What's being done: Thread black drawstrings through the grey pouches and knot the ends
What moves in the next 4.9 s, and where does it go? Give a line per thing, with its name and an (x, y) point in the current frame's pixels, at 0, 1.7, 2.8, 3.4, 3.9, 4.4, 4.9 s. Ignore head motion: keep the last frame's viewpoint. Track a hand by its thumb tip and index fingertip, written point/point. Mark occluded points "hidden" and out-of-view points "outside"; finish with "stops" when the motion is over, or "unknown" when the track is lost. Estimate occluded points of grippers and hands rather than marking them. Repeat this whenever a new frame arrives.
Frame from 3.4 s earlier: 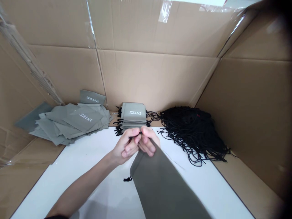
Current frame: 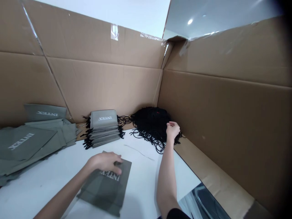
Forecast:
grey INTEX pouch: (106, 184) (92, 213) stops
black drawstring: hidden (137, 107) (73, 134) (100, 132) (93, 166) (83, 168) (83, 168)
black drawstring: hidden hidden hidden hidden hidden (126, 143) (127, 112)
left hand: (122, 176)/(124, 166) (138, 79)/(139, 91) (92, 113)/(86, 121) (94, 130)/(83, 138) (67, 171)/(59, 173) (126, 138)/(124, 138) (119, 101)/(121, 103)
right hand: (168, 122)/(170, 122) (134, 125)/(135, 127) (152, 119)/(153, 118) (112, 133)/(113, 139) (125, 144)/(123, 145) (133, 142)/(133, 143) (139, 137)/(140, 135)

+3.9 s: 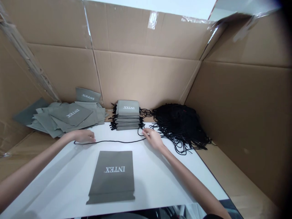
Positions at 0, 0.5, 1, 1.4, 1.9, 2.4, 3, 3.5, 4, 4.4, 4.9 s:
black drawstring: (116, 142) (109, 141) (109, 141) (109, 141) (109, 141) (109, 141) (109, 141) (109, 141) (109, 141) (109, 141) (114, 144)
black drawstring: hidden (145, 132) (152, 103) (151, 93) (122, 82) (124, 117) (122, 117) (117, 134) (114, 140) (112, 142) (116, 145)
left hand: (99, 139)/(94, 140) (146, 127)/(143, 127) (146, 90)/(147, 93) (143, 63)/(144, 68) (141, 39)/(143, 45) (138, 99)/(133, 101) (116, 115)/(109, 118) (91, 135)/(88, 137) (86, 139)/(81, 143) (76, 140)/(75, 141) (81, 149)/(81, 150)
right hand: (144, 132)/(142, 133) (152, 133)/(151, 134) (158, 130)/(159, 129) (163, 129)/(164, 127) (164, 127)/(166, 125) (150, 108)/(147, 103) (137, 124)/(139, 125) (140, 134)/(142, 135) (147, 138)/(144, 139) (148, 139)/(146, 141) (151, 139)/(150, 141)

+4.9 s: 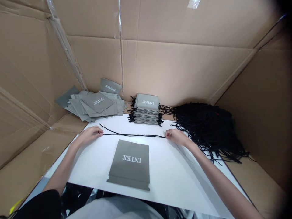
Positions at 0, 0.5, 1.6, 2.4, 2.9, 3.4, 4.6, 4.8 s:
black drawstring: (132, 135) (133, 134) (133, 131) (134, 133) (134, 132) (136, 123) (135, 129) (135, 128)
black drawstring: (132, 136) (133, 134) (133, 130) (134, 133) (134, 132) (135, 124) (133, 130) (132, 129)
left hand: (103, 133)/(102, 134) (99, 126)/(99, 128) (100, 124)/(97, 124) (99, 125)/(99, 125) (100, 124)/(99, 125) (96, 119)/(95, 117) (98, 125)/(98, 125) (98, 123)/(98, 123)
right hand: (169, 137)/(167, 139) (172, 138)/(169, 140) (172, 138)/(173, 139) (170, 140)/(171, 140) (172, 137)/(173, 137) (180, 130)/(179, 129) (173, 138)/(170, 138) (174, 137)/(170, 138)

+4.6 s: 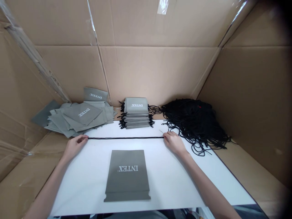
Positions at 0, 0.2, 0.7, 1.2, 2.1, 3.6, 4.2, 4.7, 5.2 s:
black drawstring: (125, 137) (125, 137) (113, 136) (105, 135) (112, 144) (115, 143) (118, 140) (121, 140) (123, 140)
thin white threading tool: (172, 147) (172, 147) (172, 147) (172, 147) (141, 133) (141, 133) (137, 136) (141, 130) (140, 128)
left hand: (87, 139)/(87, 139) (87, 138)/(86, 138) (77, 130)/(76, 130) (103, 101)/(100, 98) (128, 115)/(127, 110) (131, 120)/(131, 107) (117, 108)/(118, 104) (133, 124)/(135, 123) (134, 123)/(135, 123)
right hand: (166, 138)/(163, 139) (166, 137)/(163, 138) (168, 136)/(167, 136) (166, 133)/(167, 133) (136, 125)/(136, 127) (137, 129)/(135, 131) (134, 135)/(133, 139) (139, 129)/(138, 132) (136, 128)/(133, 126)

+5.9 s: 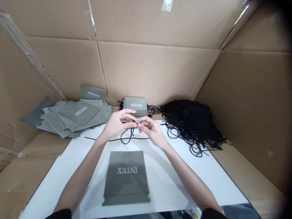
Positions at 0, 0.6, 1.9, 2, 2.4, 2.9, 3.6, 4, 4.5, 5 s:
grey INTEX pouch: (126, 176) (126, 176) (128, 180) (132, 179) (133, 176) (129, 170) (138, 134) (137, 136) (134, 142) (137, 139)
black drawstring: (125, 143) (126, 145) hidden hidden (186, 182) (182, 178) (175, 135) (165, 132) (160, 130) (164, 141)
thin white threading tool: (141, 125) (142, 127) hidden hidden (164, 158) (160, 159) (168, 124) (161, 121) (156, 126) (159, 132)
left hand: (139, 123)/(136, 113) (139, 125)/(136, 118) (135, 149)/(135, 148) (136, 151)/(137, 150) (150, 165)/(149, 159) (146, 158)/(144, 156) (137, 120)/(136, 123) (130, 119)/(131, 123) (132, 120)/(133, 124) (132, 121)/(132, 125)
right hand: (138, 124)/(137, 122) (136, 127)/(132, 128) unknown

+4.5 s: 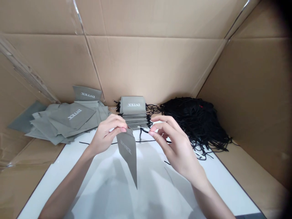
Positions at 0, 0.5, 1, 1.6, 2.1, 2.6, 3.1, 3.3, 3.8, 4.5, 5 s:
grey INTEX pouch: (128, 152) (132, 148) (131, 145) (130, 143) (130, 142) (138, 149) (128, 139) (130, 139) (123, 140) (112, 136) (108, 136)
black drawstring: (157, 139) (162, 154) (161, 151) (161, 151) (160, 152) (156, 154) (150, 140) (150, 139) (139, 141) (125, 130) (139, 150)
thin white threading tool: (153, 134) (155, 143) (156, 143) (155, 142) (154, 142) (147, 139) (141, 130) (141, 128) (136, 132) (133, 129) (136, 131)
left hand: (125, 127)/(127, 132) (125, 129)/(126, 133) (124, 128)/(126, 131) (124, 127)/(126, 131) (125, 129)/(128, 132) (135, 137)/(134, 137) (125, 129)/(125, 131) (125, 129)/(126, 131) (132, 134)/(133, 135) (118, 123)/(119, 124) (126, 130)/(129, 133)
right hand: (154, 132)/(151, 135) (151, 143)/(147, 147) (151, 143)/(147, 147) (151, 143)/(147, 147) (149, 141)/(146, 145) (145, 139)/(143, 143) (146, 133)/(145, 134) (152, 130)/(148, 134) (145, 135)/(139, 138) (145, 133)/(143, 136) (140, 133)/(141, 138)

